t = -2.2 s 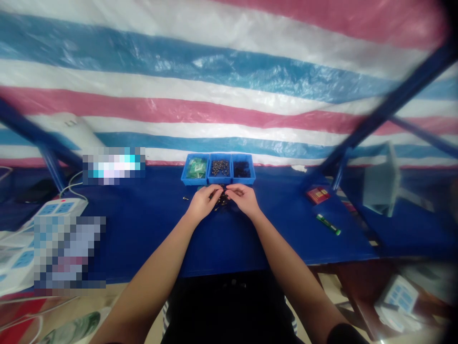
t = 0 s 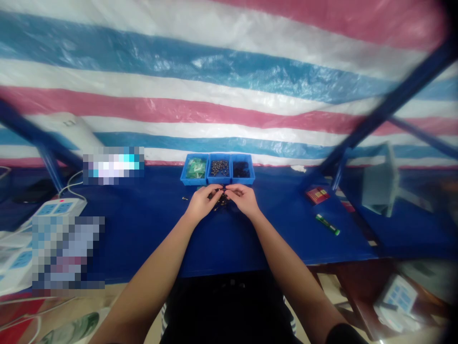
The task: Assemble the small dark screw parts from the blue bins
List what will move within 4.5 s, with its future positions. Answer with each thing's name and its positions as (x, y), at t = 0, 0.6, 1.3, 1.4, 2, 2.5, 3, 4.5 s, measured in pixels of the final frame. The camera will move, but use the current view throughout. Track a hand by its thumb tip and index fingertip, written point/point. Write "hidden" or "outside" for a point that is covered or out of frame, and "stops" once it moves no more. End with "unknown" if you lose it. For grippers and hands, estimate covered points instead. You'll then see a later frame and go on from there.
small dark screw part: (224, 189) (226, 191) (226, 190) (226, 189) (238, 184) hidden hidden hidden
right hand: (227, 193)/(227, 189) (228, 193)/(227, 188) (229, 191)/(228, 191) (229, 191)/(228, 190) (241, 182)/(240, 180) (231, 192)/(230, 188) (230, 197)/(226, 196) (228, 193)/(227, 187)

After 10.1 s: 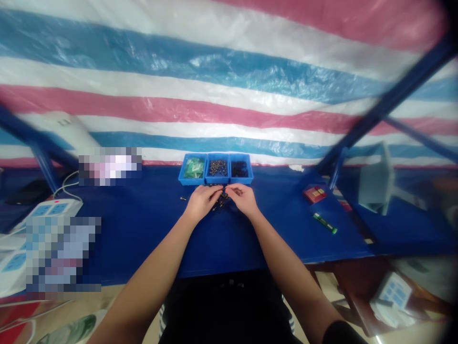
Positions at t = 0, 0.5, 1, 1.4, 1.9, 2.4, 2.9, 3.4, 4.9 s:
small dark screw part: (224, 189) (245, 178) hidden hidden hidden hidden hidden hidden hidden
right hand: (228, 191)/(227, 189) (247, 178)/(245, 178) (246, 180)/(244, 179) (229, 198)/(230, 199) (226, 192)/(226, 190) stops

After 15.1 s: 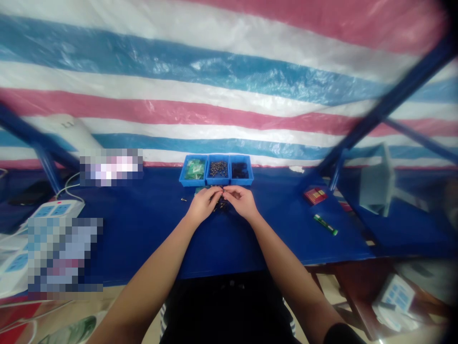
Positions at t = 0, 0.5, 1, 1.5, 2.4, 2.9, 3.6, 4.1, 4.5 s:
right hand: (225, 195)/(224, 189) (225, 195)/(224, 190) (225, 195)/(224, 190) (230, 190)/(227, 183) (230, 195)/(227, 194) (227, 198)/(226, 198) (229, 192)/(227, 193) (225, 193)/(224, 195) (226, 193)/(223, 191)

